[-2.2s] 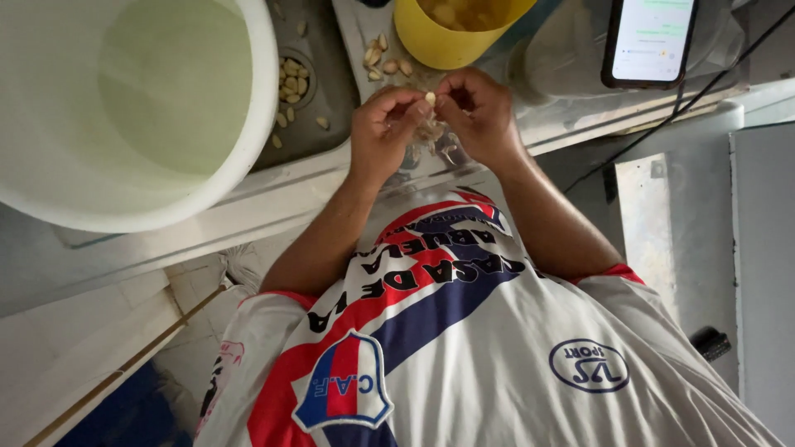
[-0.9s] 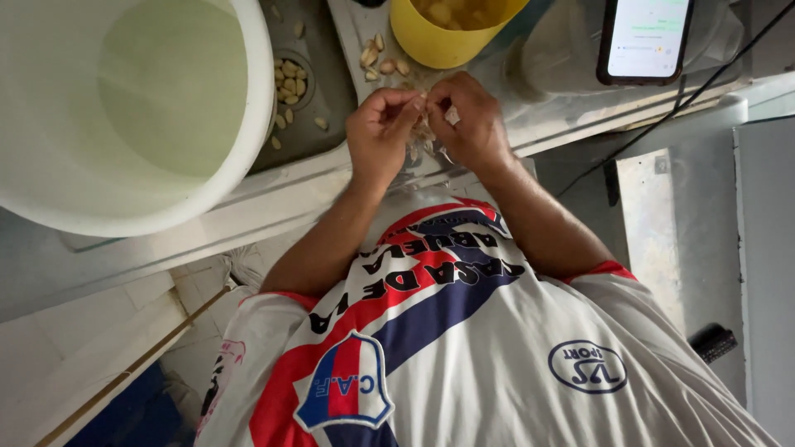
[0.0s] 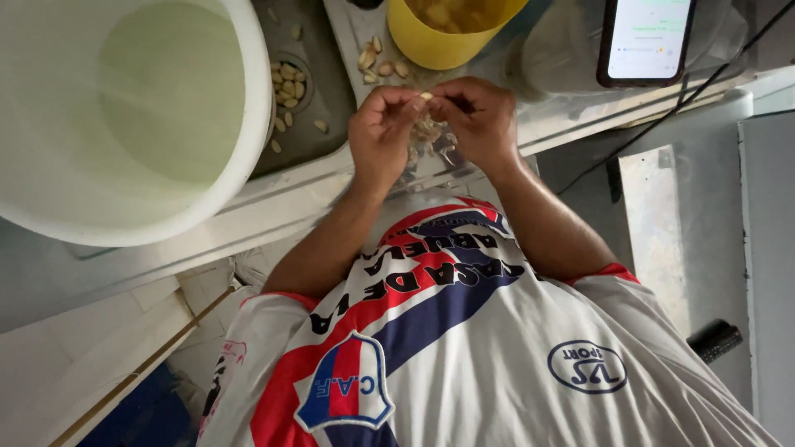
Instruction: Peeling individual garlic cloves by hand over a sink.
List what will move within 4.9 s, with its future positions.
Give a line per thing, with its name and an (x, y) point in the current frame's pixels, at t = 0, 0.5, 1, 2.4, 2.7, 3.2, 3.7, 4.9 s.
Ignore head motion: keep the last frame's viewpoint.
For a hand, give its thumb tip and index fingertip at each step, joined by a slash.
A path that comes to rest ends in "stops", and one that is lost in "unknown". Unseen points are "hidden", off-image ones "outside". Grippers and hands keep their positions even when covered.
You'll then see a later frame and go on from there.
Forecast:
small pale garlic clove: (426, 96) (422, 110) (414, 113) (435, 125) (431, 129) (421, 128) (372, 120) hidden
plump pinkish garlic clove: (385, 70) (385, 70) (385, 70) (385, 70) (385, 70) (385, 70) (385, 70) (417, 109)
left hand: (420, 102)/(415, 98) (411, 109)/(412, 101) (418, 121)/(415, 106) (433, 133)/(430, 124) (421, 132)/(419, 125) (414, 124)/(410, 119) (362, 122)/(367, 119) (411, 116)/(418, 108)
right hand: (430, 98)/(432, 92) (428, 115)/(429, 116) (428, 122)/(431, 129) (448, 106)/(445, 113) (443, 117)/(442, 124) (431, 120)/(427, 124) (428, 99)/(431, 103) (418, 114)/(422, 104)

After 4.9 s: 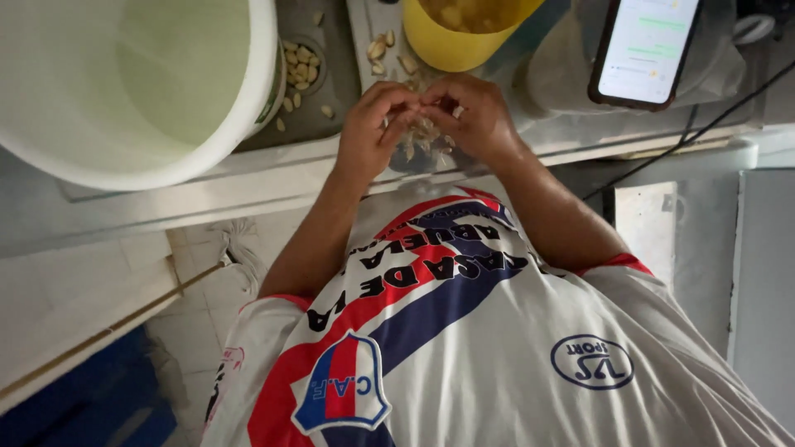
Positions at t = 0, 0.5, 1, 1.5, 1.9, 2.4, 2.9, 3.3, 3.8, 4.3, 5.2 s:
plump pinkish garlic clove: (416, 103) (413, 107) (401, 87) (410, 101) (418, 102) (401, 88) (413, 99) (412, 108) (408, 97) (407, 103) (404, 95)
left hand: (410, 110)/(418, 103) (416, 115)/(411, 106) (399, 94)/(394, 81) (405, 107)/(407, 98) (412, 112)/(411, 101) (400, 99)/(389, 79) (408, 108)/(409, 96) (408, 114)/(410, 98) (404, 105)/(408, 88) (403, 107)/(407, 92) (399, 102)/(399, 87)
right hand: (418, 110)/(424, 100) (415, 116)/(423, 117) (435, 122)/(435, 121) (413, 105)/(419, 99) (425, 114)/(430, 111) (433, 124)/(434, 122) (413, 103)/(418, 98) (421, 101)/(422, 107) (420, 112)/(428, 114) (413, 101)/(416, 97) (437, 92)/(438, 79)

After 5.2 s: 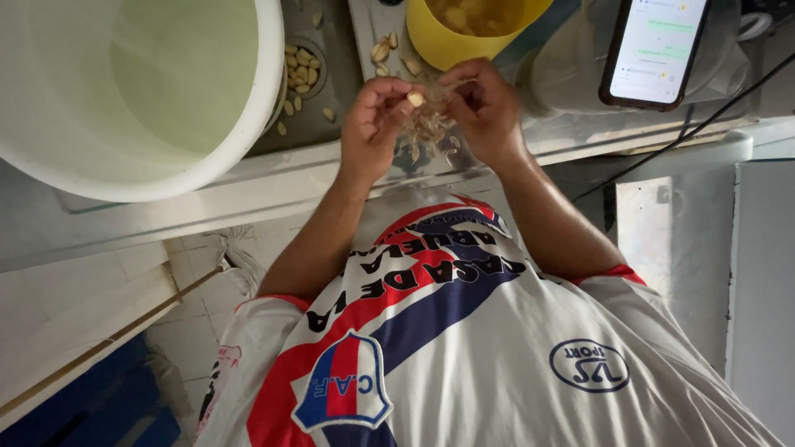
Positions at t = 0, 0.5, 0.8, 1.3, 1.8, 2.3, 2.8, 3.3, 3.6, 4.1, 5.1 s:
plump pinkish garlic clove: (415, 98) (422, 99) (421, 105) (423, 113) (409, 108) (398, 104) (400, 118) (409, 117) (421, 117) (425, 107) (419, 94)
left hand: (409, 105)/(409, 90) (415, 107)/(420, 90) (417, 110)/(423, 94) (416, 114)/(422, 99) (405, 115)/(409, 95) (388, 108)/(395, 98) (393, 124)/(396, 112) (412, 117)/(398, 98) (420, 117)/(409, 102) (432, 115)/(424, 99) (419, 105)/(418, 86)
right hand: (445, 94)/(447, 80) (428, 95)/(429, 103) (433, 97)/(437, 99) (436, 105)/(430, 110) (432, 106)/(434, 107) (418, 97)/(409, 97) (409, 110)/(411, 118) (416, 118)/(415, 105) (428, 119)/(433, 119) (442, 108)/(439, 100) (429, 93)/(426, 89)

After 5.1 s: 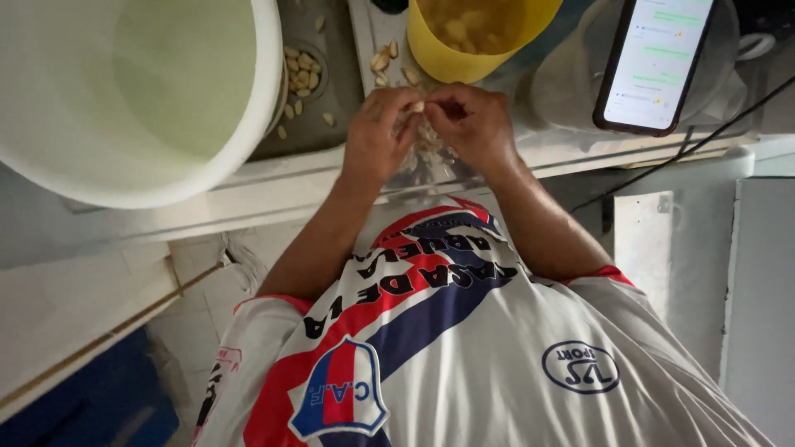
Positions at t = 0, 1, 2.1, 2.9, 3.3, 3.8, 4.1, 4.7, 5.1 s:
plump pinkish garlic clove: (419, 107) (415, 120) (406, 120) (411, 112) (411, 110) (397, 102) (407, 110) (393, 111) (333, 93)
left hand: (419, 117)/(418, 99) (415, 127)/(413, 115) (407, 129)/(394, 105) (407, 124)/(404, 104) (409, 119)/(410, 99) (395, 113)/(392, 92) (405, 119)/(404, 105) (396, 127)/(392, 99) (335, 107)/(331, 91)
right hand: (429, 106)/(426, 102) (427, 120)/(428, 121) (426, 115)/(428, 116) (419, 119)/(423, 116) (429, 119)/(427, 117) (422, 118)/(417, 113) (414, 108)/(416, 106) (406, 111)/(409, 116) (418, 115)/(418, 111)

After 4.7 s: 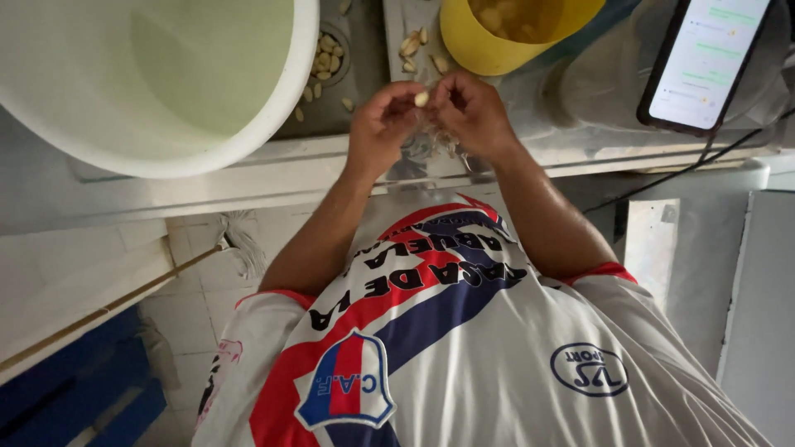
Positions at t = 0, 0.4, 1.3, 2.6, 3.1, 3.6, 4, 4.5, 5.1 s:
plump pinkish garlic clove: (421, 98) (360, 77) hidden hidden hidden hidden hidden hidden hidden
long garlic clove: (407, 45) (407, 45) (433, 73) (472, 95) (463, 102) (447, 89) (437, 103) (441, 104) (423, 86)
brownish garlic clove: (414, 48) (414, 48) hidden hidden hidden hidden hidden (415, 119) (387, 100)
left hand: (422, 115)/(421, 86) (361, 91)/(359, 74) (426, 81)/(432, 64) (468, 99)/(471, 92) (445, 108)/(458, 99) (430, 100)/(431, 94) (432, 112)/(425, 98) (440, 111)/(440, 102) (421, 95)/(422, 85)
right hand: (434, 99)/(437, 105) (445, 104)/(446, 100) (463, 104)/(449, 112) (468, 102)/(478, 100) (455, 108)/(462, 103) (448, 102)/(452, 106) (455, 107)/(449, 96) (449, 105)/(453, 103) (452, 118)/(448, 118)

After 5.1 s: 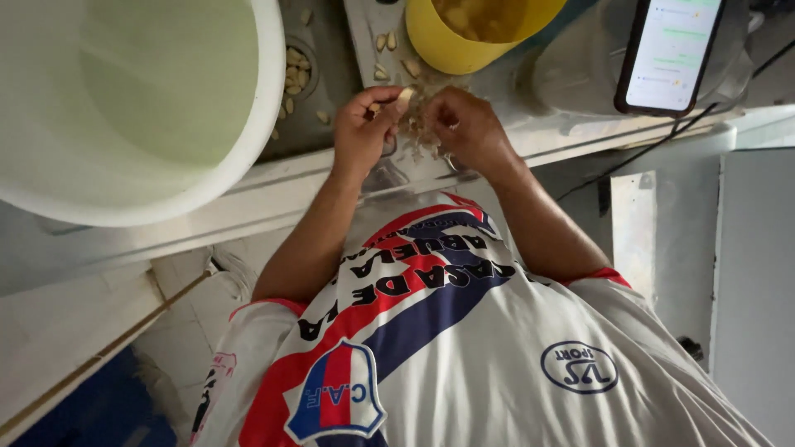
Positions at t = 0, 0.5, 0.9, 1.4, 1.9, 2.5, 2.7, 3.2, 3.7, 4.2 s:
long garlic clove: (405, 96) (420, 112) (429, 110) (442, 104) (435, 113) (423, 112) (417, 111) (420, 111) (427, 118) (426, 108)
brownish garlic clove: (370, 114) (388, 117) (393, 116) (406, 121) (399, 121) (390, 122) (384, 120) (386, 123) stops
left hand: (402, 103)/(402, 94) (417, 112)/(420, 111) (422, 112)/(428, 98) (433, 110)/(433, 93) (423, 111)/(429, 107) (419, 113)/(420, 97) (410, 111)/(415, 99) (417, 113)/(420, 100) (416, 117)/(422, 109) (408, 110)/(410, 104)
right hand: (436, 122)/(432, 123) (428, 109)/(428, 107) (433, 110)/(437, 114) (437, 106)/(441, 98) (438, 112)/(443, 113) (433, 118)/(436, 120) (454, 102)/(459, 100) (421, 110)/(429, 104) (432, 109)/(430, 107) (434, 110)/(432, 112)

